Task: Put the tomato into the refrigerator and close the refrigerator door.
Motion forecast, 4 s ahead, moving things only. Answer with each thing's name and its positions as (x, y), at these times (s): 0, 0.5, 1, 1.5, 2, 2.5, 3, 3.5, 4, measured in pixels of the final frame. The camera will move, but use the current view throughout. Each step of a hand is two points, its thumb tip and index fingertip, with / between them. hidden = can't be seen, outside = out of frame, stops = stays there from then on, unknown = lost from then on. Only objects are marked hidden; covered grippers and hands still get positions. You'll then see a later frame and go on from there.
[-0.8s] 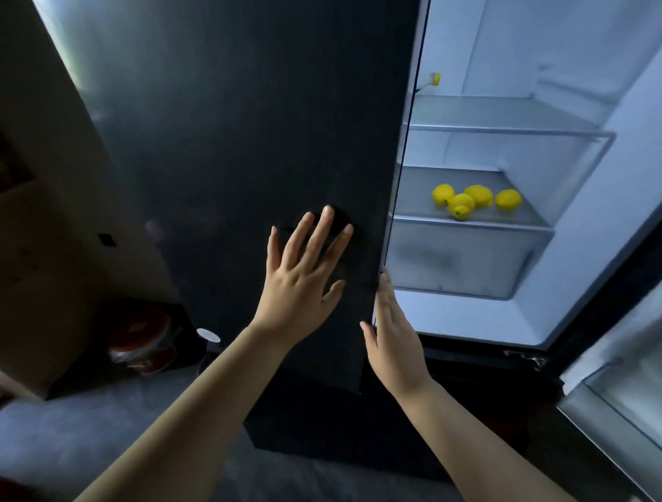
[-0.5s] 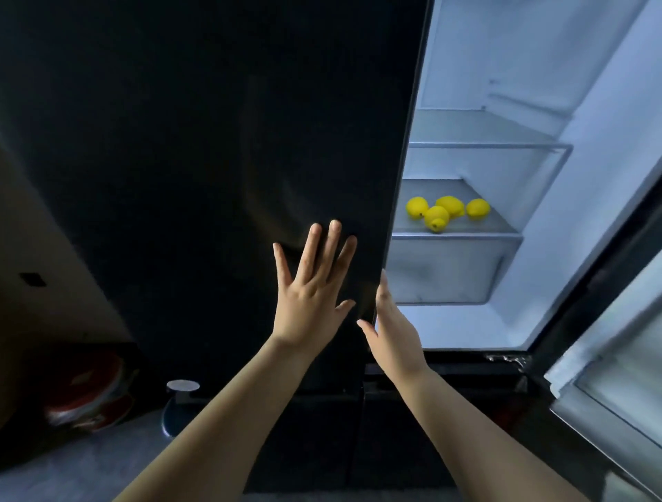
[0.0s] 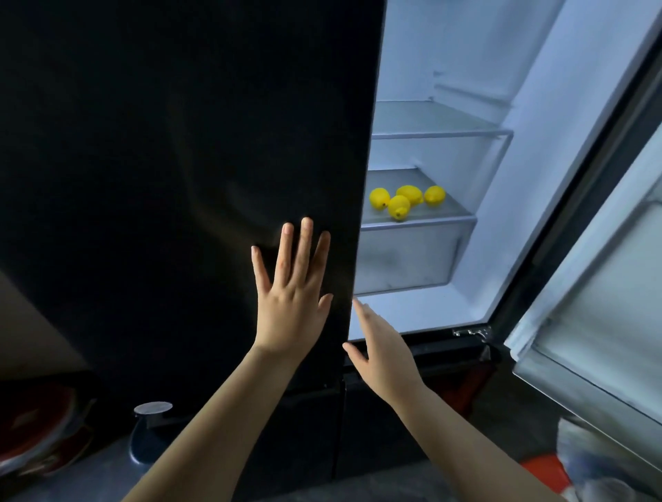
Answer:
black refrigerator door with clear bins (right half): (610, 300) (610, 300) (610, 300) (610, 300) outside outside (570, 271) (510, 171) (493, 160)
left hand: (326, 296)/(318, 235) (572, 393)/(594, 329) outside outside outside/(642, 476) outside outside (456, 299)/(458, 228) (400, 238)/(399, 186)
right hand: (343, 345)/(354, 298) (620, 421)/(621, 376) outside outside outside outside outside/(616, 464) (470, 339)/(489, 255) (416, 289)/(436, 226)

